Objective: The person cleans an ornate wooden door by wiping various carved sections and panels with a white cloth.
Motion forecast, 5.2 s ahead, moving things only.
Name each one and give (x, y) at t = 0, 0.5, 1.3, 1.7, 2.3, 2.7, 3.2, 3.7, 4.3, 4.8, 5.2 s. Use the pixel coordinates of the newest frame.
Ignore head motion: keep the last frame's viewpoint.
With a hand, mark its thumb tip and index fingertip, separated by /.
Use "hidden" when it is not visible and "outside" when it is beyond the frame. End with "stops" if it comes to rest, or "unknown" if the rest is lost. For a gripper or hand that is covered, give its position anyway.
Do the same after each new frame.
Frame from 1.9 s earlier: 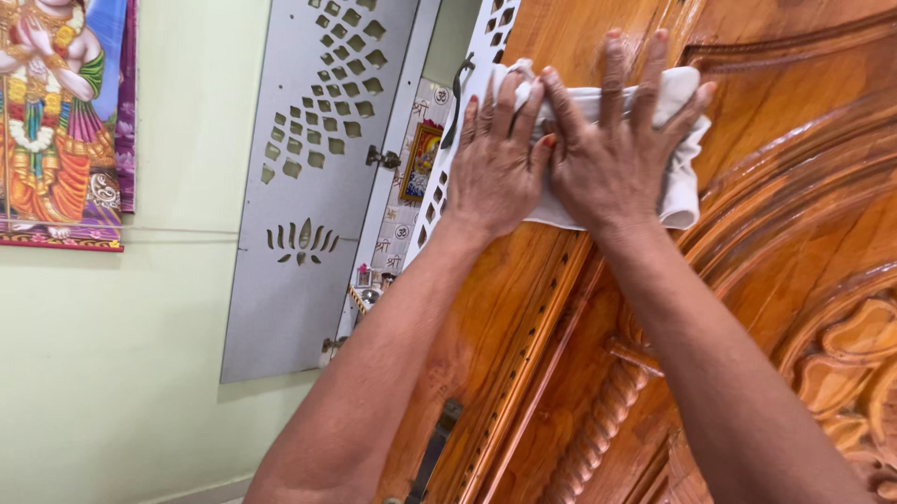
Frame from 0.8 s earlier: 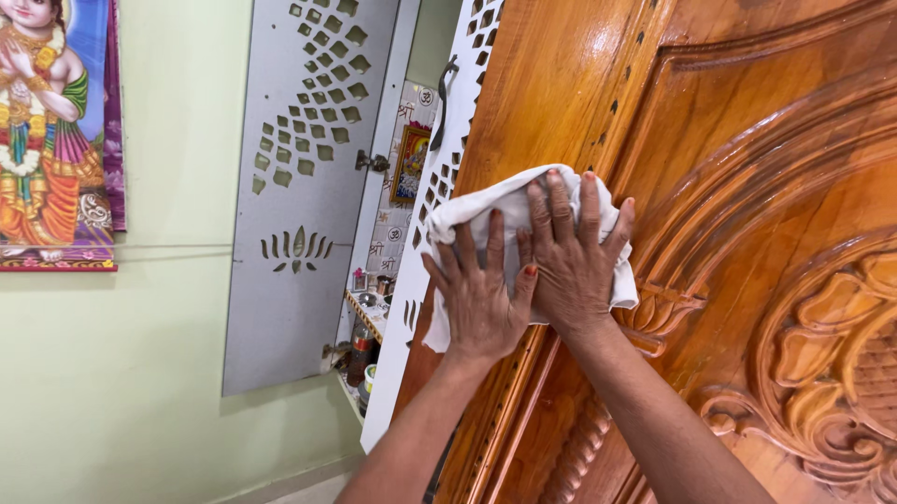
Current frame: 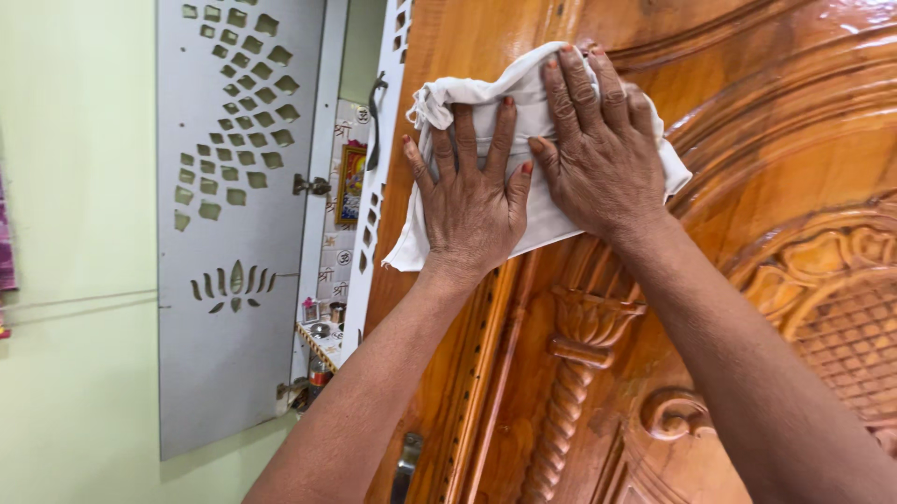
white cleaning cloth: (533, 147) (651, 133) (859, 143) outside outside outside outside outside outside outside outside
left hand: (527, 166)/(507, 104) (672, 157)/(679, 89) (887, 187)/(895, 109) outside outside outside outside outside outside outside outside
right hand: (531, 139)/(558, 70) (741, 148)/(753, 80) outside outside outside outside outside outside outside outside outside

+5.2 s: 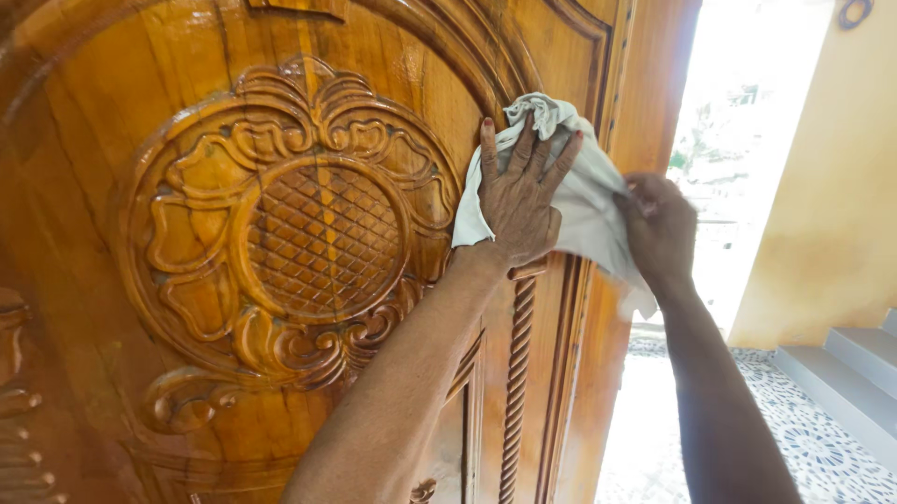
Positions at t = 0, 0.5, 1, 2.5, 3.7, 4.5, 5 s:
white cleaning cloth: (561, 189) (563, 179) (611, 117) (520, 226) (361, 280) (256, 195) (274, 302)
left hand: (546, 205)/(572, 134) (561, 204)/(572, 155) (606, 141)/(607, 83) (501, 259)/(497, 217) (337, 301)/(269, 262) (225, 227)/(146, 156) (223, 353)/(169, 306)
right hand: (618, 198)/(618, 193) (568, 195)/(585, 159) (610, 115)/(615, 69) (510, 247)/(515, 199) (383, 297)/(381, 255) (236, 220)/(214, 153) (252, 355)/(227, 307)

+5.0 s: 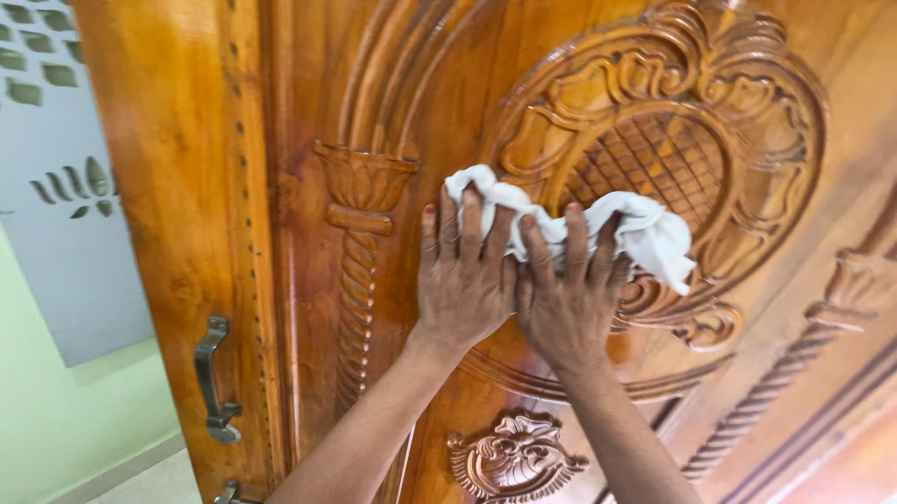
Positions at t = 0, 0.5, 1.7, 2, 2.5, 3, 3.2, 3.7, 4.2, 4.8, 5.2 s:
white cleaning cloth: (568, 231) (634, 317) (648, 382) (595, 364) (433, 313) (368, 212) (367, 277) (349, 370) (221, 240) (207, 298) (185, 308)
left hand: (512, 256)/(501, 200) (593, 333)/(610, 288) (622, 392)/(622, 350) (554, 370)/(560, 335) (396, 313)/(375, 269) (318, 229)/(300, 179) (317, 290)/(304, 249) (310, 391)/(301, 348) (194, 253)/(113, 202) (200, 338)/(140, 300) (164, 361)/(130, 328)
right hand: (521, 268)/(526, 220) (598, 339)/(622, 302) (620, 403)/(638, 364) (555, 394)/(569, 353) (423, 343)/(418, 301) (339, 239)/(329, 189) (336, 302)/(329, 257) (334, 405)/(324, 364) (245, 246)/(198, 220) (198, 330)/(157, 300) (187, 346)/(164, 330)

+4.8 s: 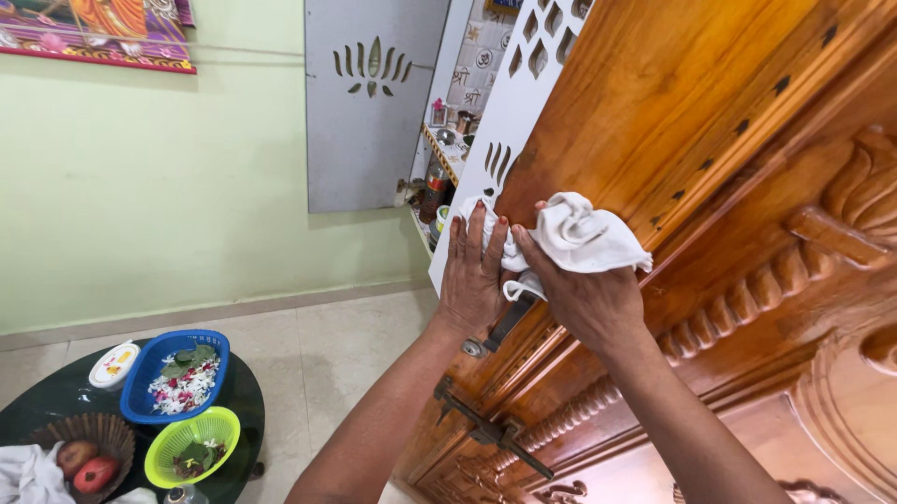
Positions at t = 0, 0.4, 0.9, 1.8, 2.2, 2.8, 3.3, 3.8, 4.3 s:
white cleaning cloth: (558, 242) (521, 240) (601, 313) (666, 377) (644, 437) outside (727, 455) (746, 455) (767, 456)
left hand: (523, 272)/(501, 224) (487, 281)/(467, 240) (573, 334)/(575, 289) (627, 373)/(637, 332) (591, 446)/(609, 410) (784, 376)/(859, 348) (771, 403)/(839, 370) (742, 401)/(819, 389) (745, 408)/(812, 394)
right hand: (541, 270)/(521, 230) (518, 279)/(502, 255) (575, 322)/(595, 301) (631, 373)/(669, 344) (623, 453)/(613, 420) (857, 475)/outside (676, 423)/(735, 423) (723, 418)/(781, 421) (714, 430)/(786, 423)

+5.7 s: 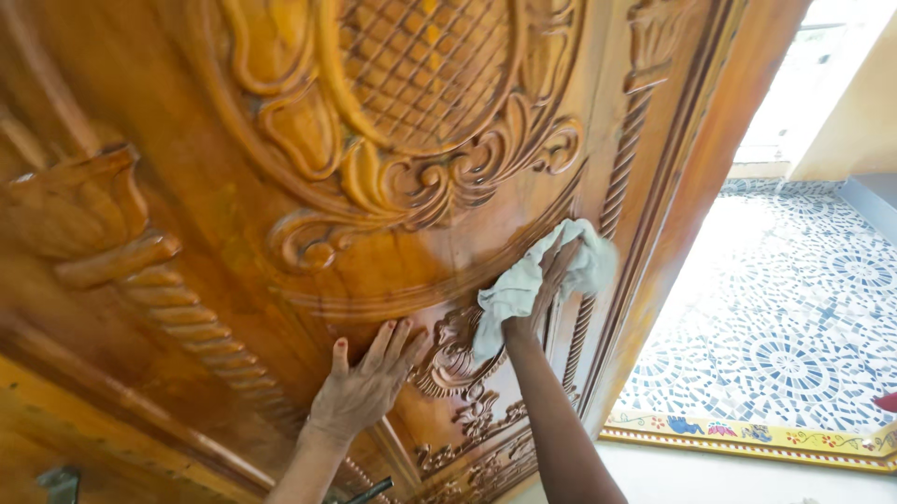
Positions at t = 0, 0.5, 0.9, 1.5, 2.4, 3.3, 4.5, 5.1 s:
white cleaning cloth: (544, 280) (572, 279) (527, 309) (473, 377) (497, 379) (591, 330) (497, 300) (340, 348)
left hand: (404, 367)/(420, 330) (415, 366)/(427, 330) (413, 365)/(427, 330) (427, 396)/(428, 346) (422, 373)/(427, 332) (418, 376)/(424, 336) (433, 392)/(400, 339) (374, 405)/(367, 388)
right hand: (513, 243)/(563, 217) (548, 264)/(584, 249) (488, 313)/(505, 284) (433, 398)/(425, 376) (490, 345)/(524, 325) (592, 310)/(621, 298) (453, 321)/(440, 306) (374, 318)/(338, 319)

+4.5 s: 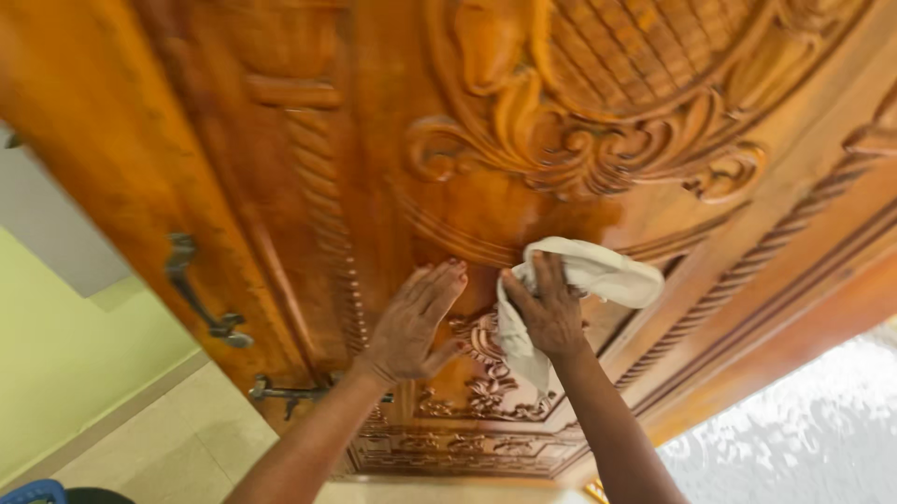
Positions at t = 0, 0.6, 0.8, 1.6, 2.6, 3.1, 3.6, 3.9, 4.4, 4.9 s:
white cleaning cloth: (568, 294) (410, 257) (399, 259) (345, 248) (305, 242) (261, 241) (142, 230) (82, 261) (150, 282) (87, 349)
left hand: (467, 339)/(463, 277) (415, 318)/(416, 301) (455, 283)/(427, 239) (349, 277)/(324, 243) (328, 244)/(251, 208) (276, 237)/(209, 209) (191, 219)/(84, 177) (148, 258)/(89, 213) (203, 293)/(175, 267) (125, 324)/(122, 318)
right hand: (514, 292)/(511, 271) (450, 247)/(421, 230) (450, 244)/(426, 217) (383, 270)/(357, 233) (387, 266)/(372, 236) (331, 270)/(300, 246) (326, 268)/(309, 234) (331, 265)/(320, 232) (332, 259)/(329, 231) (340, 258)/(336, 229)

